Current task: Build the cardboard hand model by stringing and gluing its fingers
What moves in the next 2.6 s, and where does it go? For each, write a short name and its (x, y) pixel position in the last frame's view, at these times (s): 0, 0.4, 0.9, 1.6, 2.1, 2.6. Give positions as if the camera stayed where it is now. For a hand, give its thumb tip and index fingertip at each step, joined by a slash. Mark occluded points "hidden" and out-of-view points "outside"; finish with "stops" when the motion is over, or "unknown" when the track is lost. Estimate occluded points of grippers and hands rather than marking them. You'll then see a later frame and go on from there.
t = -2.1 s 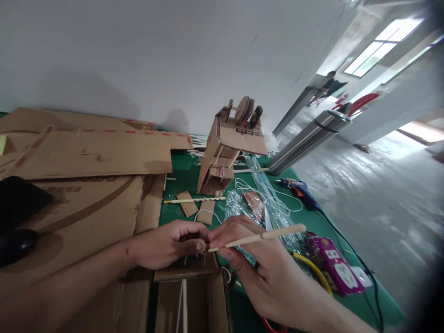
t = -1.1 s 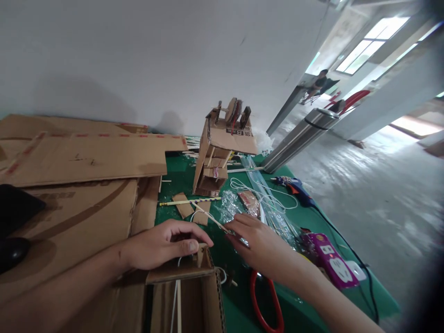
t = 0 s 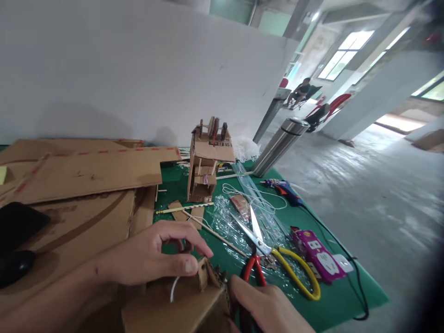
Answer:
cardboard box model with white string: (182, 307) outside outside outside outside outside
scissors with red and yellow handles: (264, 250) (264, 250) (264, 250) (258, 245) (254, 239) (254, 237)
small round cardboard pulley: hidden (190, 284) (197, 315) (188, 329) outside hidden
left hand: (205, 264)/(211, 260) (205, 311)/(214, 275) outside/(214, 293) (202, 318)/(204, 331) unknown
right hand: (226, 323)/(231, 323) (258, 325)/outside (229, 309)/(210, 259) (280, 274)/(271, 261) (273, 261)/(271, 254) (281, 257)/(280, 264)

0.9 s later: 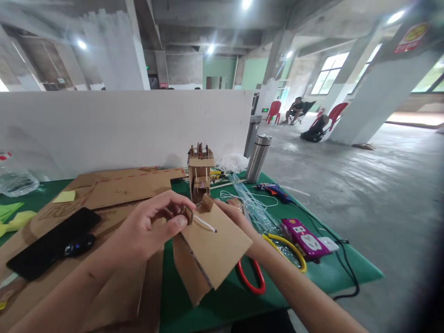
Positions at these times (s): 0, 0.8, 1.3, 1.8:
cardboard box model with white string: (208, 248) (202, 238) (201, 239) (193, 239)
scissors with red and yellow handles: (266, 246) (258, 241) (256, 238) (256, 237)
left hand: (186, 216)/(192, 212) (184, 212)/(184, 214) (178, 215)/(187, 214) (175, 216)/(183, 211)
right hand: (204, 230)/(197, 214) (269, 254)/(263, 246) (266, 247)/(266, 244) (274, 244)/(274, 251)

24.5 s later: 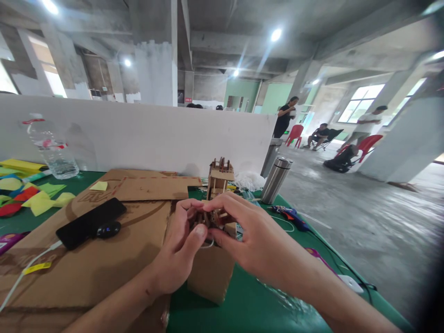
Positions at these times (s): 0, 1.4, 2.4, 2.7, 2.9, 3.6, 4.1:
cardboard box model with white string: (211, 259) (221, 258) (212, 261) (210, 258) (210, 259) (210, 261) (219, 259)
small round cardboard pulley: (201, 220) (220, 220) (212, 220) (211, 217) (211, 217) (213, 221) (222, 224)
left hand: (202, 222)/(205, 210) (219, 227)/(220, 208) (201, 225)/(208, 215) (197, 222)/(202, 216) (197, 222)/(203, 214) (207, 229)/(216, 207) (218, 234)/(225, 223)
right hand: (210, 230)/(200, 215) (231, 235)/(227, 230) (218, 224)/(210, 212) (215, 225)/(206, 210) (216, 226)/(208, 209) (216, 230)/(208, 215) (224, 234)/(216, 207)

